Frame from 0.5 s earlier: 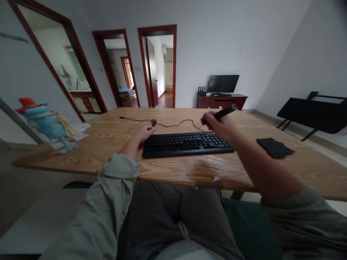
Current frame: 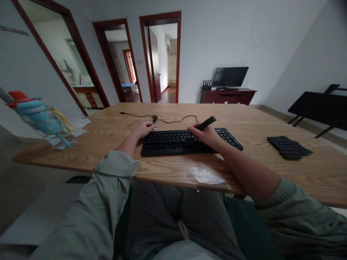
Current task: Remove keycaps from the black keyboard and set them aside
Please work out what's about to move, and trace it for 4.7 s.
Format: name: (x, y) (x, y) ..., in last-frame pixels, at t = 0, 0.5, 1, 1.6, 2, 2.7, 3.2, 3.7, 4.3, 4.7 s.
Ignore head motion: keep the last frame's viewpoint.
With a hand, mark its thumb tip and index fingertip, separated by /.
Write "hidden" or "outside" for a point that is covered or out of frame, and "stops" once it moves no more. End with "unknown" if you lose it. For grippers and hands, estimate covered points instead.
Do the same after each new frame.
black keycap puller: (205, 124) (202, 128) (202, 129) (202, 130) (200, 132) (201, 134) (201, 133) (201, 130) (202, 130) (198, 124)
right hand: (188, 128)/(191, 133) (187, 134)/(189, 136) (188, 133)/(188, 134) (187, 133)/(186, 133) (187, 137)/(187, 137) (190, 143)/(185, 141) (189, 142)/(185, 140) (186, 136)/(189, 135) (189, 140)/(187, 137) (185, 130)/(185, 134)

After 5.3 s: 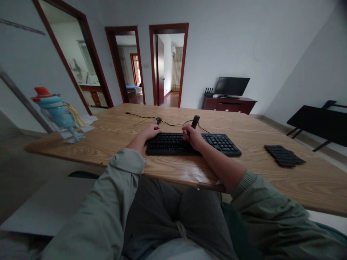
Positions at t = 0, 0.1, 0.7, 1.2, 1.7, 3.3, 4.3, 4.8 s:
black keycap puller: (194, 123) (194, 123) (188, 123) (189, 121) (199, 128) (321, 141) hidden hidden
right hand: (183, 128)/(186, 129) (183, 126)/(185, 129) (180, 127)/(182, 131) (180, 125)/(182, 129) (194, 132)/(194, 132) (320, 135)/(319, 133) unknown

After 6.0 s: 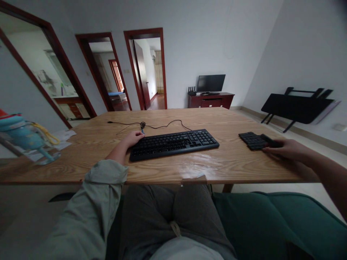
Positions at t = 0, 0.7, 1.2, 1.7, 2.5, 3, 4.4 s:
black keycap puller: (227, 146) (190, 151) (201, 139) (188, 118) (224, 120) (194, 126) (195, 130)
black wired keyboard: (175, 144) (176, 144) (181, 142) (192, 140) (193, 141) (187, 142) (187, 142)
left hand: (146, 136)/(145, 138) (147, 136)/(146, 139) (153, 134)/(152, 138) (164, 133)/(161, 137) (160, 129)/(158, 134) (160, 130)/(158, 135) (176, 143)/(177, 144)

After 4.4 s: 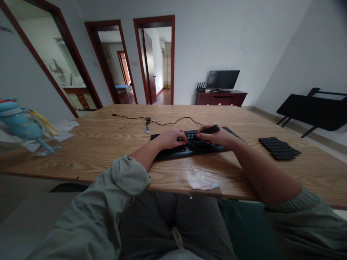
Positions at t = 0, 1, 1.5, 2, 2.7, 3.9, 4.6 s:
black keycap puller: (209, 131) (194, 121) (193, 123) (191, 124) (186, 126) (185, 136) (184, 137)
left hand: (184, 144)/(185, 144) (187, 144)/(184, 140) (167, 125)/(165, 129) (170, 129)/(168, 133) (172, 132)/(171, 135) stops
right hand: (198, 137)/(198, 137) (185, 124)/(187, 132) (183, 123)/(187, 131) (182, 125)/(186, 133) (177, 128)/(183, 137) (185, 141)/(190, 141) (183, 142)/(189, 142)

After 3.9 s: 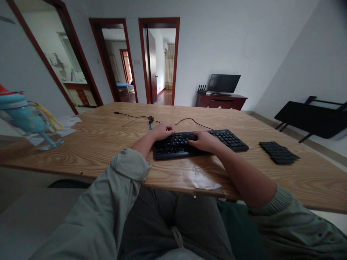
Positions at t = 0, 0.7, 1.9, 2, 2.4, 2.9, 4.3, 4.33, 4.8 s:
black keycap puller: (189, 136) (187, 137) (183, 136) (183, 136) (184, 136) (184, 136) (201, 123) (201, 123) (198, 124)
left hand: (175, 132)/(173, 134) (175, 132)/(173, 134) (176, 132)/(174, 135) (176, 133)/(174, 135) (176, 133)/(174, 135) (176, 133)/(174, 135) (188, 143)/(188, 141) (188, 143)/(188, 141) (182, 136)/(182, 136)
right hand: (188, 141)/(193, 141) (186, 142)/(192, 142) (185, 141)/(191, 139) (185, 140)/(191, 139) (184, 142)/(191, 141) (184, 143)/(191, 141) (192, 128)/(193, 130) (191, 129)/(193, 129) (189, 131)/(189, 130)

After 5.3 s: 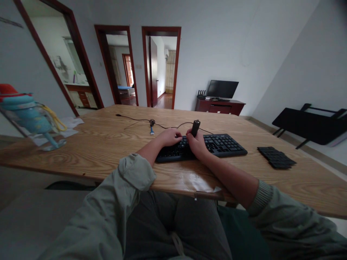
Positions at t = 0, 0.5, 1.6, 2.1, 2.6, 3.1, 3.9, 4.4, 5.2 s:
black keycap puller: (199, 128) (199, 128) (195, 147) (214, 163) (332, 162) (310, 171) (309, 172) (308, 172) (257, 123)
left hand: (183, 139)/(182, 140) (180, 138)/(180, 139) (162, 133)/(162, 133) (161, 134)/(161, 134) (162, 135)/(161, 135) stops

